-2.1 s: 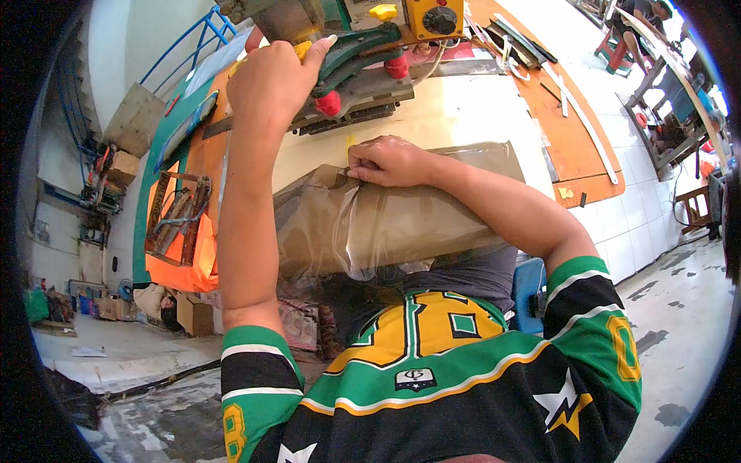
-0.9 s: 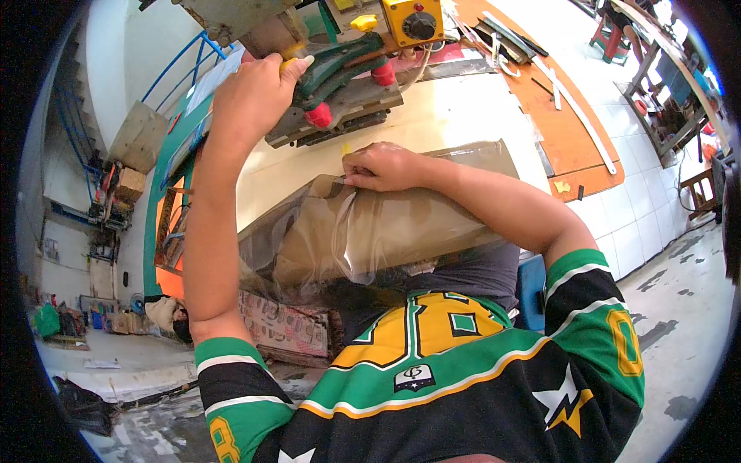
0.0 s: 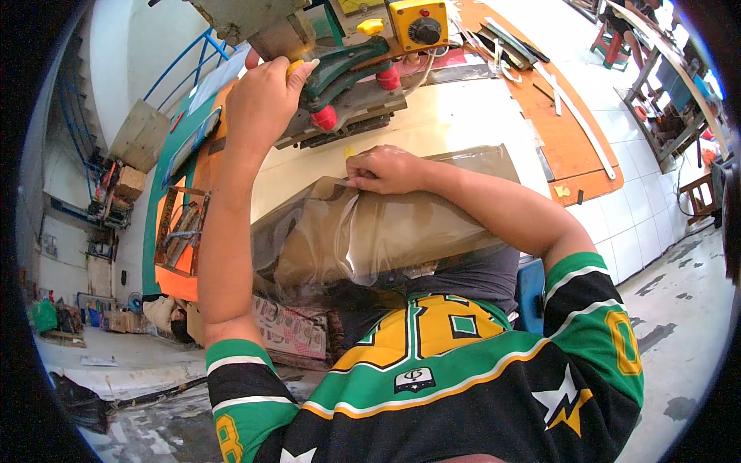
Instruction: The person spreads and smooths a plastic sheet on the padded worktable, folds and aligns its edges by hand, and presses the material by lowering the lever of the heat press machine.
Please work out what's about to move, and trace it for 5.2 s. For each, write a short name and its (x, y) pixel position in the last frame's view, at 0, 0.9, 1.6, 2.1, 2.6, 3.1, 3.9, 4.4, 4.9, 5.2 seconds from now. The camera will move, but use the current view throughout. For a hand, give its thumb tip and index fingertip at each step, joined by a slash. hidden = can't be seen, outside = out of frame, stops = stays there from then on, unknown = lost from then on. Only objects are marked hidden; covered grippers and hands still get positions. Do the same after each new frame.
left hand: (312, 63)/(283, 82) (230, 49)/(226, 48) (268, 56)/(268, 42) (272, 59)/(271, 45) (272, 55)/(272, 39) (270, 56)/(268, 41) (261, 56)/(261, 44) (275, 55)/(268, 41) (274, 54)/(269, 41) (265, 45)/(262, 36)

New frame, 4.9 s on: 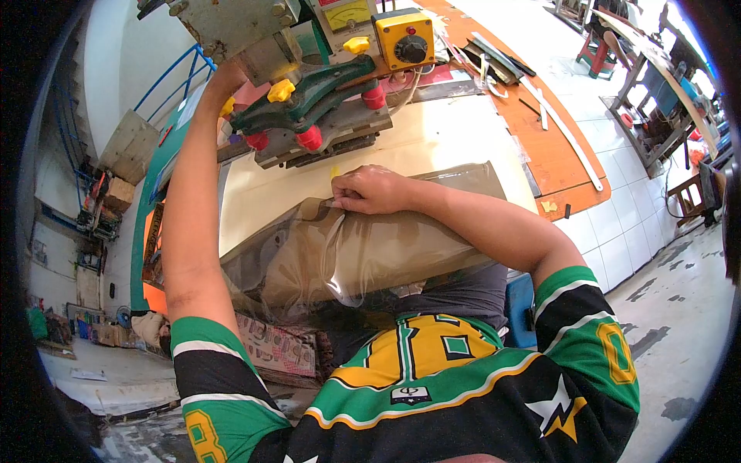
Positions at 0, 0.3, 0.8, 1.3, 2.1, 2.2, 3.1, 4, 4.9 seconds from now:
left hand: (261, 71)/(256, 58) (252, 61)/(249, 53) (188, 122)/(185, 114) (285, 89)/(260, 91) (271, 93)/(268, 92) (269, 94)/(269, 94) (272, 92)/(274, 93) (274, 90)/(274, 97) (272, 92)/(275, 99)

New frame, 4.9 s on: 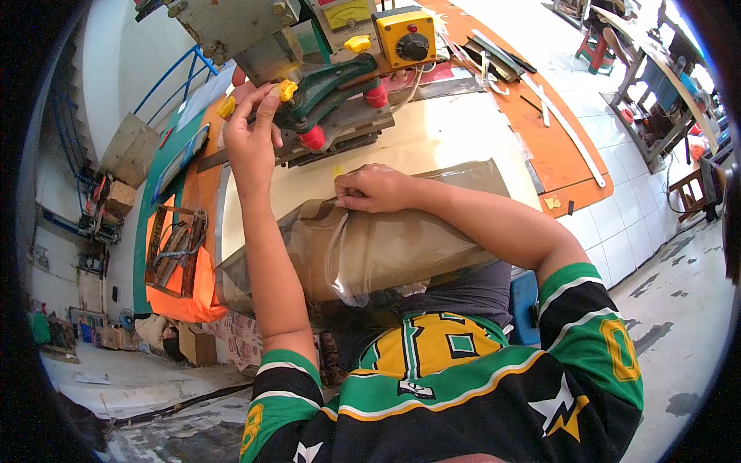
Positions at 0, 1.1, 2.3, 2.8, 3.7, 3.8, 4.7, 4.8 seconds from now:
translucent brown plastic sheet: (361, 242) (360, 242) (358, 243) (350, 246) (340, 235) (337, 230) (316, 229) (315, 229)
left hand: (273, 92)/(276, 99) (292, 89)/(280, 103) (296, 170)/(289, 155) (304, 220)/(294, 200) (276, 210)/(268, 207) (271, 208)/(263, 204) (244, 204)/(237, 194) (245, 201)/(235, 188)
right hand: (342, 207)/(349, 198) (341, 206)/(348, 197) (340, 197)/(344, 192) (342, 178)/(350, 175) (405, 189)/(407, 171) (414, 215)/(405, 184) (374, 256)/(369, 217) (373, 255)/(369, 216)

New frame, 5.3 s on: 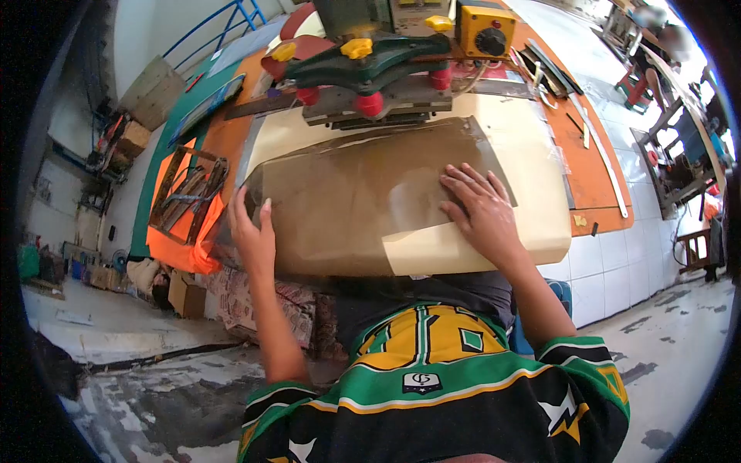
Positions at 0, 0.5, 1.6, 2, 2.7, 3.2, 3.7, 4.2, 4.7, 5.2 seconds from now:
translucent brown plastic sheet: (351, 206) (344, 208) (306, 199) (290, 189) (291, 191) stops
left hand: (268, 204)/(243, 189) (229, 258)/(228, 262) (163, 198)/(159, 199) (166, 180)/(157, 182) (321, 169)/(308, 142) (319, 168)/(306, 140) unknown
right hand: (444, 206)/(445, 180) (450, 202)/(452, 179) (409, 218)/(414, 187) (382, 208)/(392, 169) (385, 204)/(399, 166) (381, 207)/(395, 164) unknown

